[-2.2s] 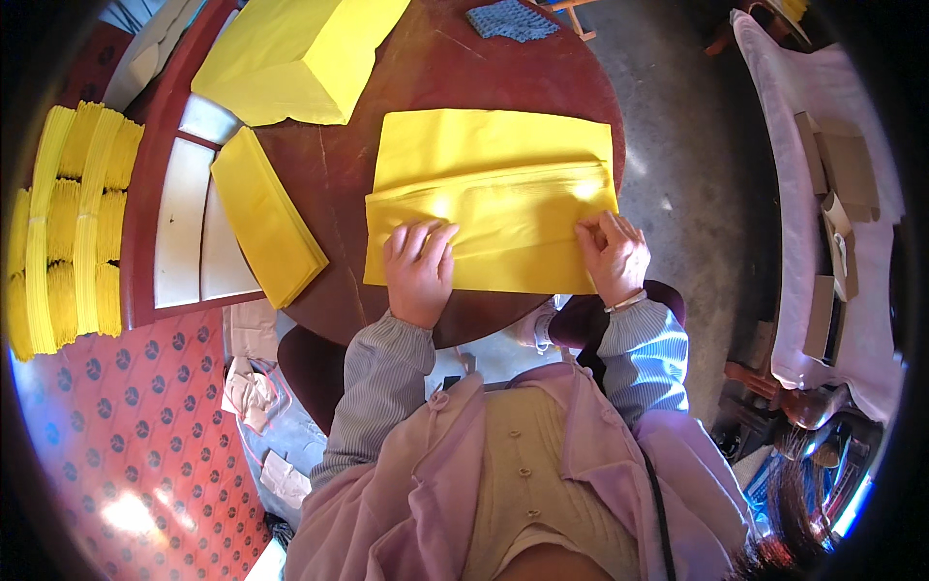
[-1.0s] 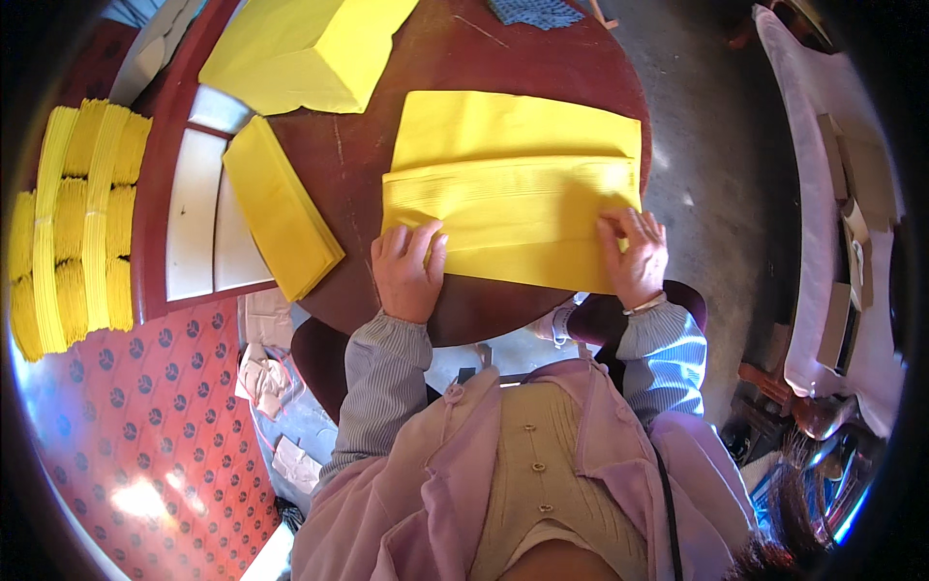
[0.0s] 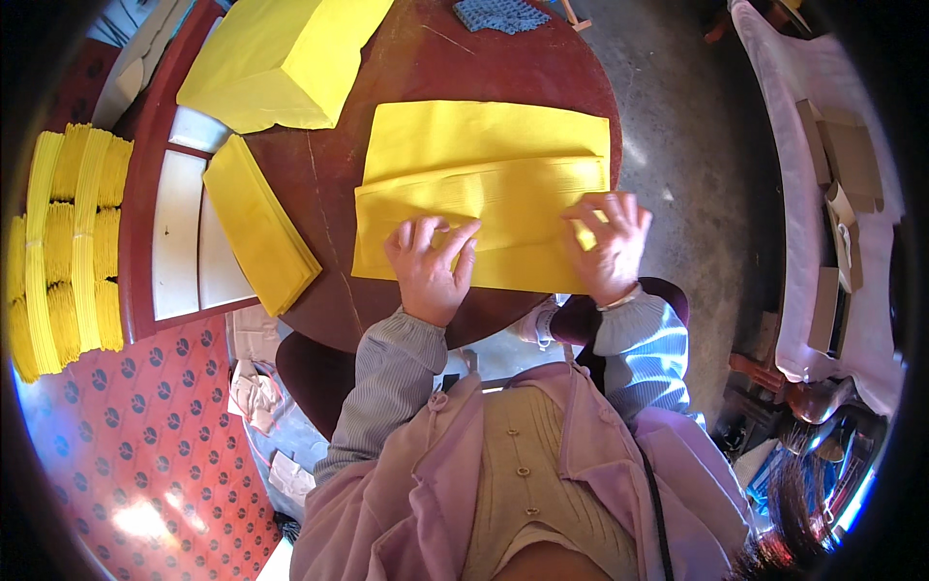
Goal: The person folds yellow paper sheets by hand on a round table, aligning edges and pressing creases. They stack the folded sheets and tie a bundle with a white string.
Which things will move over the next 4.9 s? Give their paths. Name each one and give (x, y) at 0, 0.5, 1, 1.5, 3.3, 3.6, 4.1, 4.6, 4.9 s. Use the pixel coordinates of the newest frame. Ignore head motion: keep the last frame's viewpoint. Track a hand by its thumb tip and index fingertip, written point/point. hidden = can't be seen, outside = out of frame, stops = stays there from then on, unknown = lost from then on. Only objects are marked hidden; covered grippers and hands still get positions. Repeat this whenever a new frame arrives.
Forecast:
folded yellow paper sheets: (483, 200) (485, 197) (482, 206) (482, 200) (303, 275) (248, 220) (270, 216) (266, 219) (256, 223)
left hand: (470, 242)/(476, 226) (464, 224)/(447, 230) (465, 211)/(438, 175) (462, 205)/(436, 162) (298, 277)/(294, 244) (230, 212)/(236, 197) (248, 208)/(247, 206) (249, 218)/(236, 216) (245, 273)/(227, 262)
right hand: (571, 226)/(571, 214) (571, 233)/(578, 223) (589, 215)/(591, 204) (480, 208)/(488, 159) (406, 319)/(383, 292) (292, 255)/(292, 242) (308, 245)/(319, 242) (318, 251)/(324, 226) (385, 275)/(391, 272)

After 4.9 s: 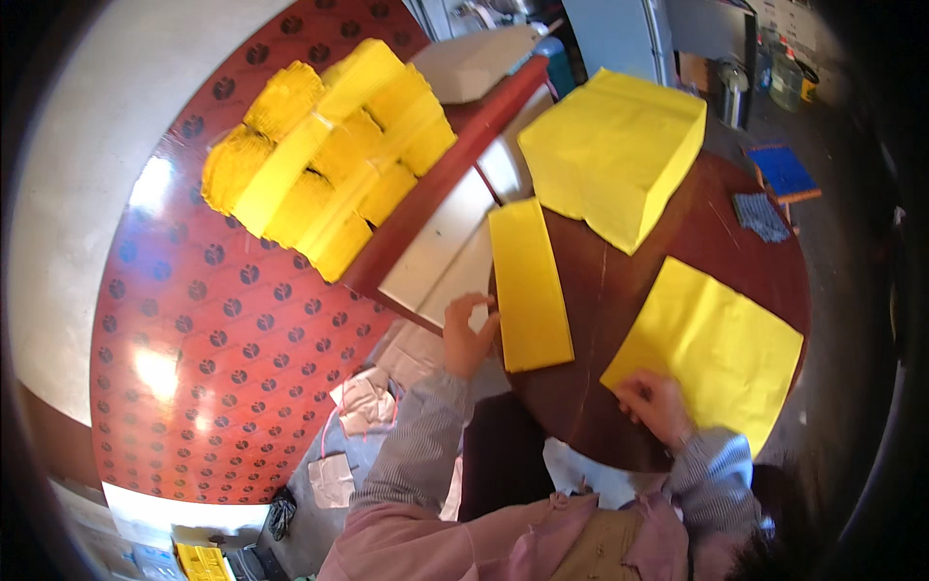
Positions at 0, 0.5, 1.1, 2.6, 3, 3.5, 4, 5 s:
left hand: (495, 317)/(485, 298) (360, 152)/(337, 115) (341, 136)/(314, 109) (348, 129)/(325, 97) (349, 129)/(324, 94) (305, 118)/(294, 84) (298, 114)/(288, 94) (590, 419)/(610, 404)
right hand: (620, 390)/(622, 390) (683, 380)/(685, 380) (685, 382)/(687, 384) (685, 381)/(687, 382) (686, 378)/(688, 380) (686, 376)/(689, 377) (680, 375)/(682, 371) (759, 228)/(761, 210)

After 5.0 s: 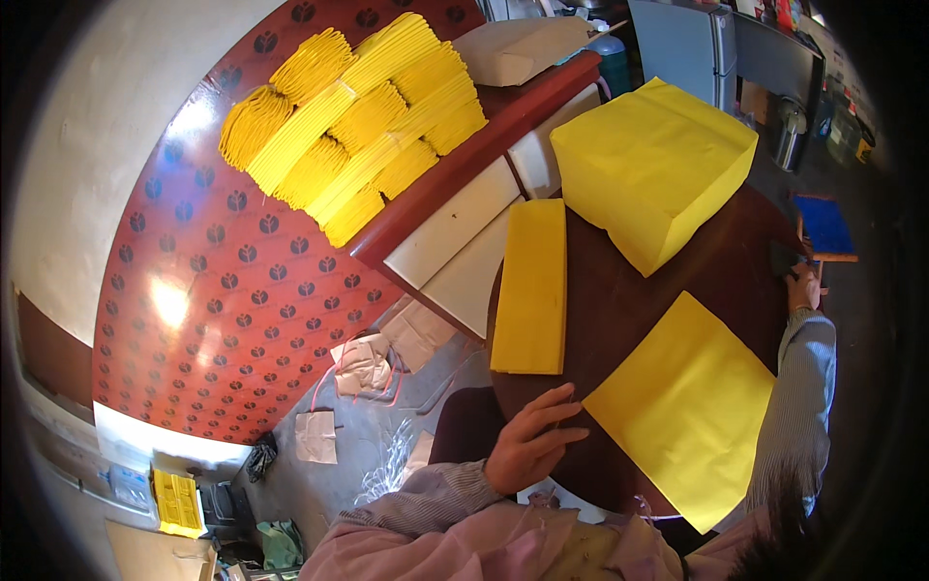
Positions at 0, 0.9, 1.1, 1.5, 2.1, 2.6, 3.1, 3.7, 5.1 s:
thin stack of flat yellow paper: (685, 407) (685, 407) (685, 407) (697, 408) (693, 386) (691, 399) (694, 410) (691, 389) (693, 402)
right hand: (788, 280)/(794, 263) (705, 504)/(723, 492) (719, 500)/(732, 490) (716, 504)/(736, 493) (691, 491)/(732, 469) (697, 506)/(717, 485) (681, 504)/(678, 494) (686, 504)/(684, 489) (679, 489)/(690, 482)

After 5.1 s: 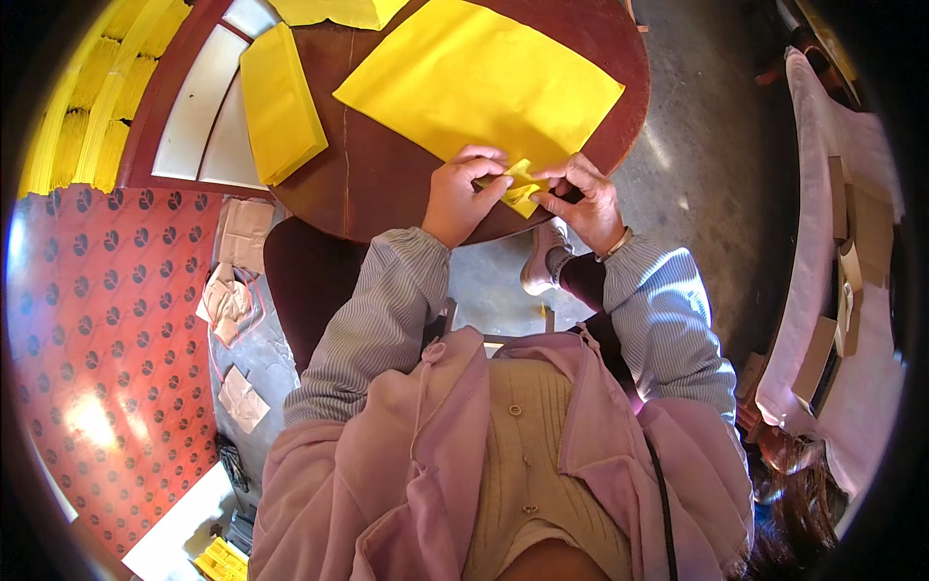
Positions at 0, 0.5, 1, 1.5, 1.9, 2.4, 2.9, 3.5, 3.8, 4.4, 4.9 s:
right hand: (536, 198)/(542, 183) (538, 196)/(541, 186) (539, 198)/(543, 187) (539, 197)/(543, 186) (540, 193)/(545, 186) (537, 194)/(546, 189) (539, 195)/(546, 183) (541, 196)/(545, 188) (540, 196)/(545, 185) (540, 199)/(544, 191) (577, 25)/(579, 10)

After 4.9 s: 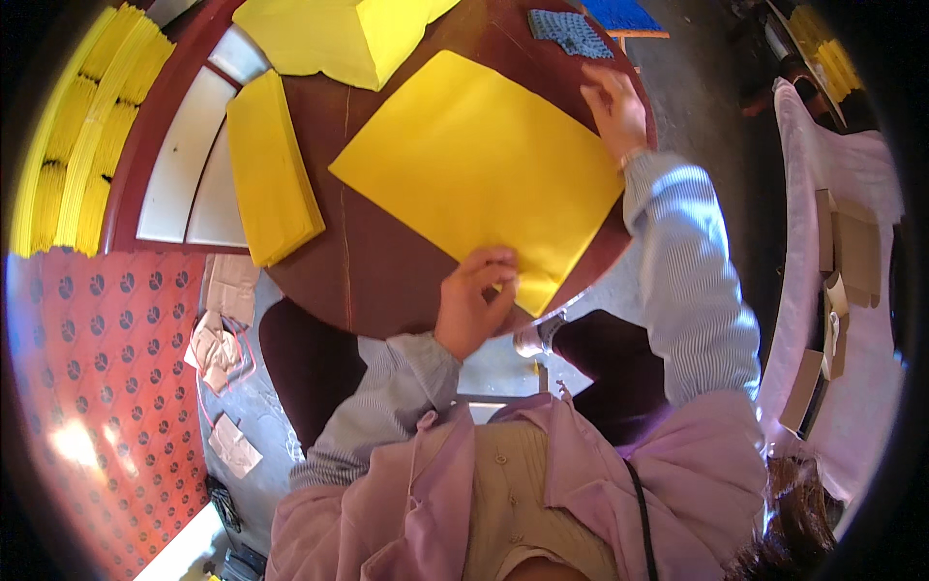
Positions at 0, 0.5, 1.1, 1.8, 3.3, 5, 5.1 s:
right hand: (585, 91)/(587, 73) (583, 48)/(596, 39) (548, 300)/(539, 288) (541, 288)/(544, 279) stops

